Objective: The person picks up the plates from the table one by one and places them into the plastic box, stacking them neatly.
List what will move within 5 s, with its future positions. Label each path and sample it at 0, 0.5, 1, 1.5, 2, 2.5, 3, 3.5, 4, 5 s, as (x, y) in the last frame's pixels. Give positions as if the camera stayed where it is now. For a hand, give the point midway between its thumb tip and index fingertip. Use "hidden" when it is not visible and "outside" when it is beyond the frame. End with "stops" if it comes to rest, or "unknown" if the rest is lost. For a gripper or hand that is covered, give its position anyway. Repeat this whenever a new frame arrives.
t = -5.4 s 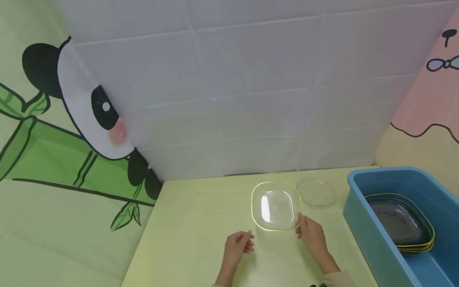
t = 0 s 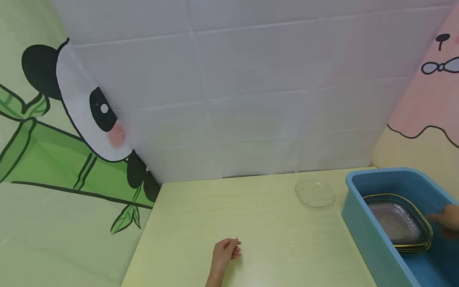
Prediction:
small clear textured plate: (315, 194) (315, 194) (315, 194) (315, 194) (315, 194) (315, 194) (315, 194) (312, 193) (291, 191) (267, 217)
left hand: (233, 240) (236, 238) (238, 237) (242, 236) (269, 225) (292, 206) (300, 205) (294, 203) (271, 206) (249, 233)

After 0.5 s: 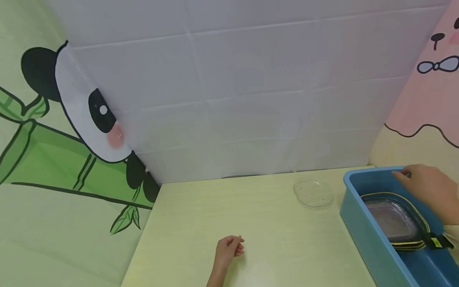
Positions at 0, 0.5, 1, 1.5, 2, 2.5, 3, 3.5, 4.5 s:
small clear textured plate: (313, 193) (313, 193) (313, 193) (313, 193) (313, 193) (313, 193) (310, 192) (289, 191) (266, 216)
left hand: (235, 237) (237, 236) (241, 235) (267, 224) (291, 205) (298, 204) (292, 202) (270, 205) (248, 233)
right hand: (392, 176) (349, 144) (319, 181) (315, 231) (317, 246) (314, 253) (315, 251) (312, 241) (299, 236)

